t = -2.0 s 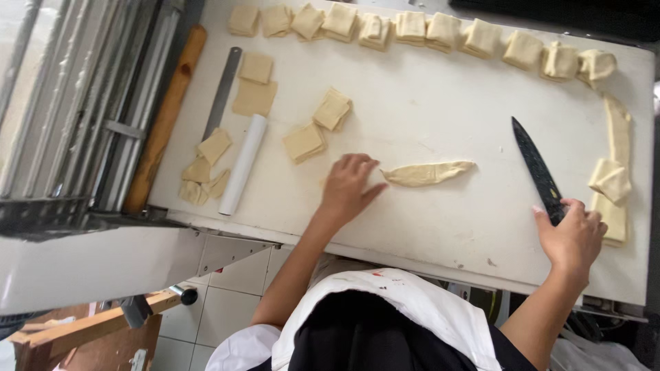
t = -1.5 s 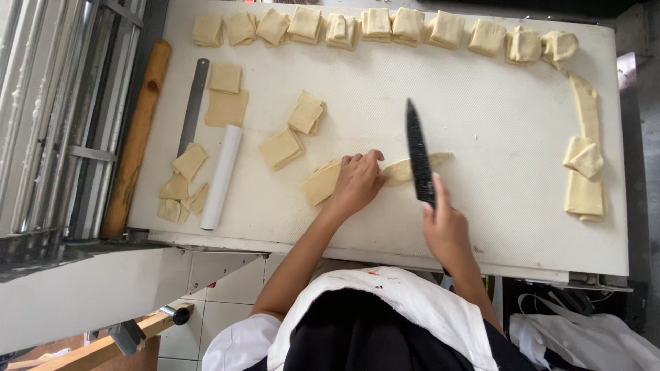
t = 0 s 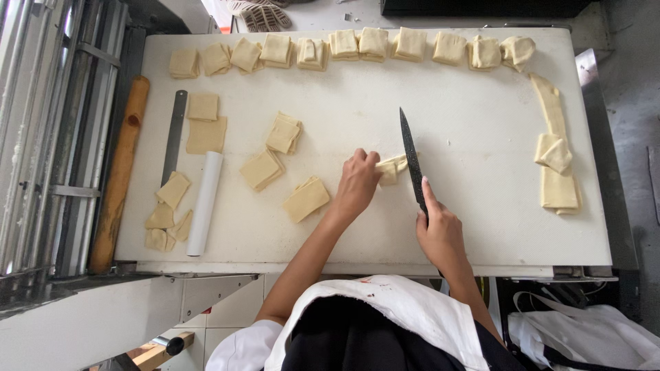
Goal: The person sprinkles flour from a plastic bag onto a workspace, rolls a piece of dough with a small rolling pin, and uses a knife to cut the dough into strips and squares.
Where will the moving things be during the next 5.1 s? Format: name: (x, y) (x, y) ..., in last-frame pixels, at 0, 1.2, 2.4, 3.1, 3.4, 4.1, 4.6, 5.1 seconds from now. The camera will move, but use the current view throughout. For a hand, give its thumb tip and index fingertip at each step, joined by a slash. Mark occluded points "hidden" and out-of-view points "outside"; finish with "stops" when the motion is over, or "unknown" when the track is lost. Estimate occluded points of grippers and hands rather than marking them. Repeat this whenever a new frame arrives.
black kitchen knife: (418, 180) (439, 167) stops
short tapered dough strip: (386, 170) (357, 199) (238, 247) (159, 297) (157, 287) (153, 227) (133, 239) hidden
small dough offcut: hidden (404, 150) (404, 148) (158, 226) (158, 230) (157, 227) (162, 226) (163, 223)
left hand: (380, 173)/(377, 164) (362, 205)/(359, 189) (236, 236)/(236, 225) (166, 287)/(167, 281) (161, 281)/(157, 272) (161, 229)/(156, 222) (136, 235)/(122, 229) (125, 239)/(115, 236)
right hand: (421, 214)/(429, 178) (387, 183)/(390, 180) (402, 153)/(411, 141) (161, 221)/(148, 219) (161, 223)/(156, 223) (149, 203)/(144, 194) (175, 220)/(168, 210) (175, 221)/(172, 214)

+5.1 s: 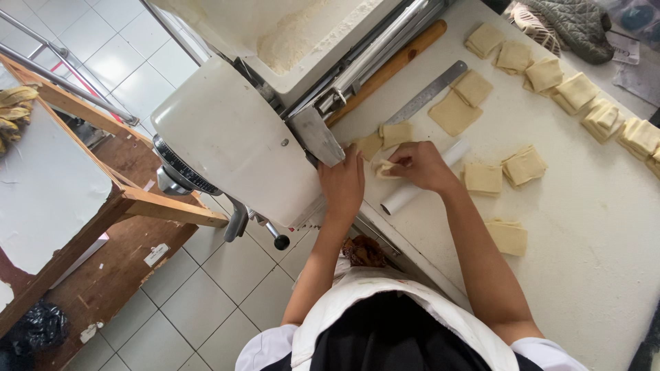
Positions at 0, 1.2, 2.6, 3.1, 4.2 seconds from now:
small dough offcut: (386, 168) (384, 141) hidden hidden hidden
folded dough square: hidden hidden outside (613, 258) (611, 243)
left hand: (359, 156)/(353, 147) (388, 128)/(368, 133) (426, 193)/(423, 188) (376, 128)/(355, 124) (356, 137)/(344, 125)
right hand: (388, 173)/(389, 165) (386, 144)/(389, 142) outside (616, 253)/(632, 241) (614, 237)/(627, 226)

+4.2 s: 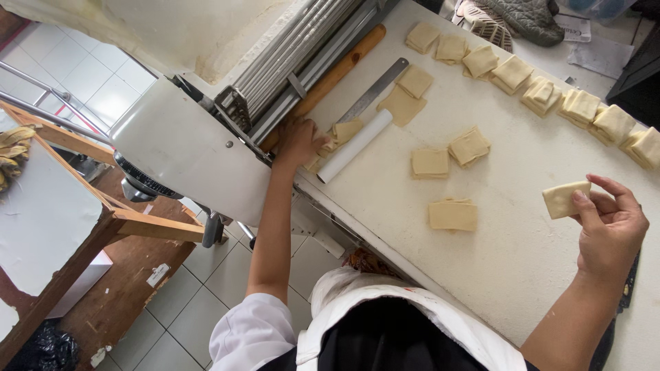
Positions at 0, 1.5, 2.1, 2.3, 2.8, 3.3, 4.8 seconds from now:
folded dough square: (566, 200) (370, 192) (313, 120) (317, 124) (367, 134) (447, 174) (588, 264)
flat dough scrap: (348, 130) (348, 130) (336, 125) (342, 137) (364, 140) (421, 173) hidden
left hand: (326, 141)/(314, 132) (362, 176)/(372, 185) (319, 116)/(311, 100) (315, 122)/(311, 105) (359, 130)/(359, 126) (416, 149)/(424, 154) (539, 236)/(551, 238)
right hand: (577, 196)/(588, 182) (371, 188)/(369, 170) (343, 127)/(340, 108) (345, 138)/(348, 126) (374, 135)/(381, 116) (447, 170)/(458, 171) outside

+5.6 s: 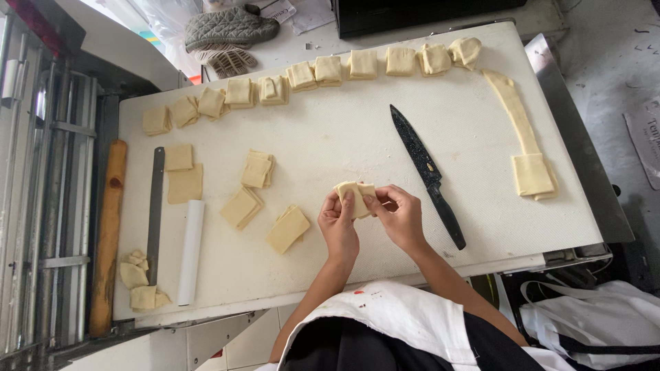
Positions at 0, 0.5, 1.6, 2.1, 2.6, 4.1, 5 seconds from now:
black kitchen knife: (429, 176) (429, 176) (429, 176) (429, 176) (429, 176) (429, 176) (444, 239)
long dough strip: (521, 122) (521, 122) (521, 122) (521, 122) (521, 122) (434, 198) (440, 189)
large flat dough square: (533, 175) (533, 175) (411, 196) (491, 189) (513, 113) (455, 164) (461, 142)
left hand: (347, 195)/(349, 188) (344, 194)/(349, 186) (399, 212)/(396, 190) (397, 206)/(396, 195) (389, 195)/(388, 186) (397, 212)/(391, 203) (391, 196)/(390, 185)
right hand: (368, 197)/(370, 196) (359, 200)/(365, 189) (429, 190)/(434, 172) (501, 178)/(499, 158) (520, 104)/(516, 89) (454, 152)/(444, 141) (469, 274)/(478, 270)

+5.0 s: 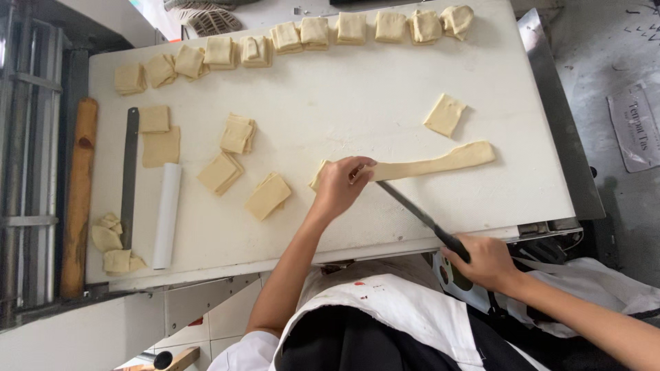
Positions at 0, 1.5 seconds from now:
black kitchen knife: (425, 218) (412, 158)
left hand: (372, 173)/(372, 161) (337, 179)/(327, 173)
right hand: (446, 254)/(455, 250) (426, 193)/(432, 160)

